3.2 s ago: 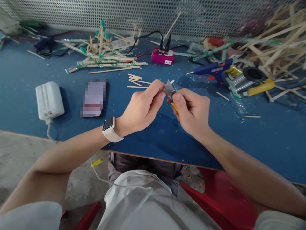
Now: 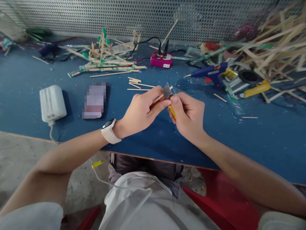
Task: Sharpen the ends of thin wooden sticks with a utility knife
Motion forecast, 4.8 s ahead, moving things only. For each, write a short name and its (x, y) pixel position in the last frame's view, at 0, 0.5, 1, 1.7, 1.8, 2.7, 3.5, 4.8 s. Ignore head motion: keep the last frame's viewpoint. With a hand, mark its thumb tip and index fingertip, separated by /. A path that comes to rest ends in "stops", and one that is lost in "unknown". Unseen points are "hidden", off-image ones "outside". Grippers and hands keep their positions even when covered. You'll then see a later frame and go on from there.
left hand: (174, 101)/(162, 106) (175, 102)/(160, 107) (177, 103)/(161, 107) (174, 109)/(166, 110) (174, 108)/(166, 110) (178, 103)/(160, 108) (179, 95)/(161, 106) (174, 104)/(160, 106)

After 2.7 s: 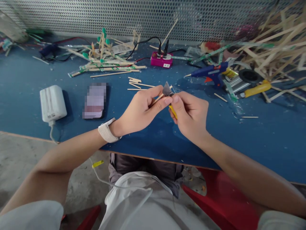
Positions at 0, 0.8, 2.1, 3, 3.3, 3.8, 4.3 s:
left hand: (178, 102)/(160, 108) (180, 95)/(161, 106) (174, 103)/(161, 106) (177, 103)/(158, 106) (178, 104)/(157, 106) (178, 103)/(154, 107) (180, 103)/(152, 107)

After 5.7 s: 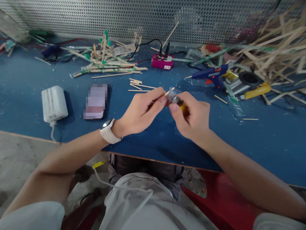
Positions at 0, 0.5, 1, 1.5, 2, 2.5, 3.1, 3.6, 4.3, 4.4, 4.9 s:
yellow utility knife: (182, 107) (182, 107) (176, 107) (174, 110) (174, 109) (172, 108) (172, 108) (172, 109) (177, 105) (176, 104) (177, 102)
left hand: (169, 97)/(160, 109) (173, 99)/(161, 109) (172, 104)/(164, 106) (170, 105)/(161, 106) (174, 105)/(161, 106) (174, 105)/(158, 107) (175, 105)/(157, 107) (176, 105)/(157, 108) (169, 96)/(164, 106) (166, 96)/(163, 105) (164, 97)/(167, 98)
right hand: (168, 105)/(172, 109) (168, 105)/(167, 97) (174, 100)/(169, 108) (171, 101)/(171, 111) (171, 100)/(170, 109) (170, 98)/(169, 108) (169, 98)/(168, 107) (171, 97)/(167, 107) (178, 90)/(171, 101) (177, 90)/(171, 102) (169, 102)/(170, 109)

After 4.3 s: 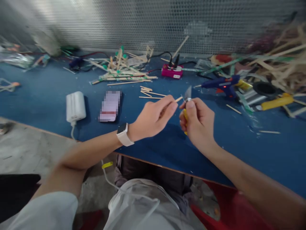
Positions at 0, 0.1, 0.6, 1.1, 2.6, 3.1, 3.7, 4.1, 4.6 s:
yellow utility knife: (185, 112) (185, 112) (186, 110) (186, 113) (181, 117) (182, 120) stops
thin wooden stick: (176, 101) (175, 100) (175, 102) (171, 102) (171, 104) (172, 105) stops
left hand: (179, 104)/(173, 113) (176, 104)/(172, 112) (173, 105)/(176, 105) (174, 108)/(175, 107) (171, 108)/(171, 111) (170, 108)/(169, 114) (179, 114)/(169, 116) (174, 112)/(173, 114) (175, 111)/(174, 112)
right hand: (187, 99)/(180, 109) (186, 99)/(180, 109) (179, 109)/(179, 116) (173, 111)/(179, 115) (180, 107)/(176, 117) (181, 108)/(177, 121) (180, 110)/(179, 123) stops

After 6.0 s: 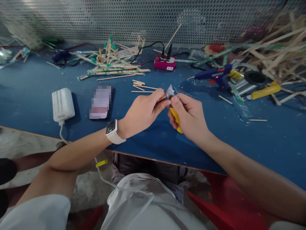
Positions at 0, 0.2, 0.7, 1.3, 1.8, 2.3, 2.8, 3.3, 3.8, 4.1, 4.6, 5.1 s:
yellow utility knife: (174, 111) (173, 111) (178, 107) (173, 110) (173, 110) (181, 105) (174, 112) (174, 111) (173, 110) (172, 110) (174, 110) (175, 112)
thin wooden stick: (163, 98) (162, 97) (162, 89) (161, 95) (160, 97) (163, 93) (161, 95) (161, 97) (160, 97) (160, 97) (163, 92) (162, 93)
left hand: (171, 101)/(160, 107) (173, 99)/(158, 106) (164, 89)/(163, 97) (172, 99)/(160, 104) (175, 97)/(153, 104) (168, 94)/(161, 104) (162, 96)/(159, 105) (170, 98)/(155, 105) (168, 98)/(155, 104) (170, 98)/(156, 104) (163, 94)/(161, 103) (167, 96)/(161, 105)
right hand: (173, 96)/(170, 110) (172, 94)/(168, 108) (176, 86)/(172, 102) (170, 94)/(169, 108) (170, 93)/(169, 107) (179, 84)/(175, 99) (168, 93)/(167, 108) (169, 92)/(170, 107) (170, 93)/(168, 106) (169, 92)/(169, 106) (171, 93)/(169, 108) (168, 93)/(168, 108)

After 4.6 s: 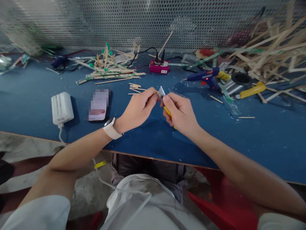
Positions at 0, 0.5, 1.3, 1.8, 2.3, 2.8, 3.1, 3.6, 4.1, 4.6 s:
yellow utility knife: (167, 110) (168, 112) (168, 105) (165, 109) (166, 109) (165, 109) (165, 109) (168, 108) (169, 108) (180, 101)
thin wooden stick: (156, 94) (156, 94) (151, 92) (154, 92) (154, 95) (154, 96) (154, 96) (156, 95) (156, 93) (161, 99)
left hand: (157, 95)/(156, 103) (161, 97)/(156, 106) (158, 92)/(148, 102) (154, 94)/(153, 102) (162, 98)/(153, 104) (162, 96)/(154, 103) (162, 96)/(152, 104) (165, 95)/(151, 105) (158, 93)/(157, 102) (160, 101)/(159, 104)
right hand: (163, 94)/(163, 108) (161, 94)/(162, 108) (164, 84)/(164, 99) (159, 93)/(159, 106) (161, 92)/(162, 106) (162, 92)/(162, 105) (162, 93)/(161, 105) (166, 89)/(165, 103) (167, 90)/(165, 105) (164, 94)/(165, 97)

